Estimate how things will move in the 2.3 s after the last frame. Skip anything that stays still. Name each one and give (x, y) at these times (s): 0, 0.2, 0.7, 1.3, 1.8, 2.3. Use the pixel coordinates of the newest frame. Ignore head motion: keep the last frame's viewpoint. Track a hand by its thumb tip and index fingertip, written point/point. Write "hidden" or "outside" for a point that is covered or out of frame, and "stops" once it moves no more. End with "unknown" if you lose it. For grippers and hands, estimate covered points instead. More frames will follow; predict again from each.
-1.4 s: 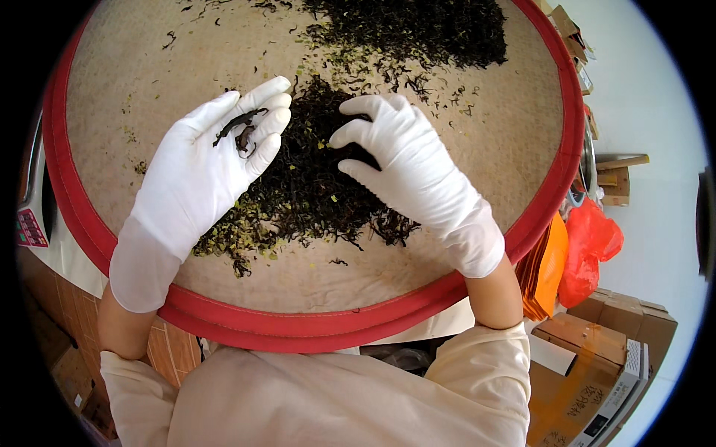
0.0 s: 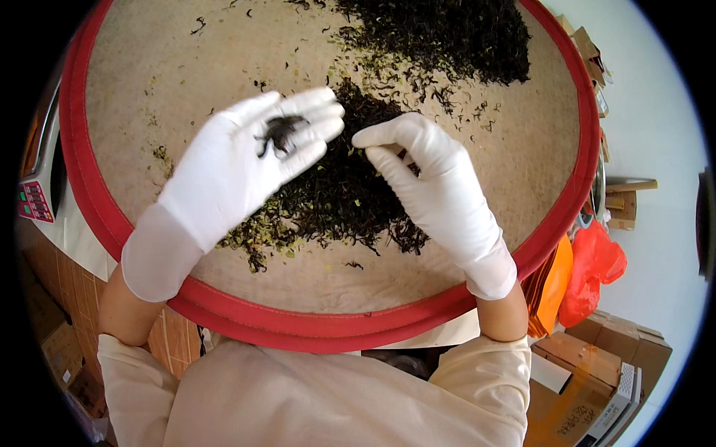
small bunch of long dark tea leaves: (281, 133) (262, 112) (264, 112) (266, 116) (296, 161) (244, 110)
left hand: (274, 96)/(322, 99) (249, 82)/(303, 73) (252, 83)/(302, 76) (258, 83)/(306, 78) (299, 112)/(347, 129) (238, 77)/(283, 69)
right hand: (374, 156)/(371, 142) (374, 163)/(375, 154) (328, 187)/(337, 187) (350, 155)/(339, 149) (431, 112)/(427, 96) (421, 130)/(396, 114)

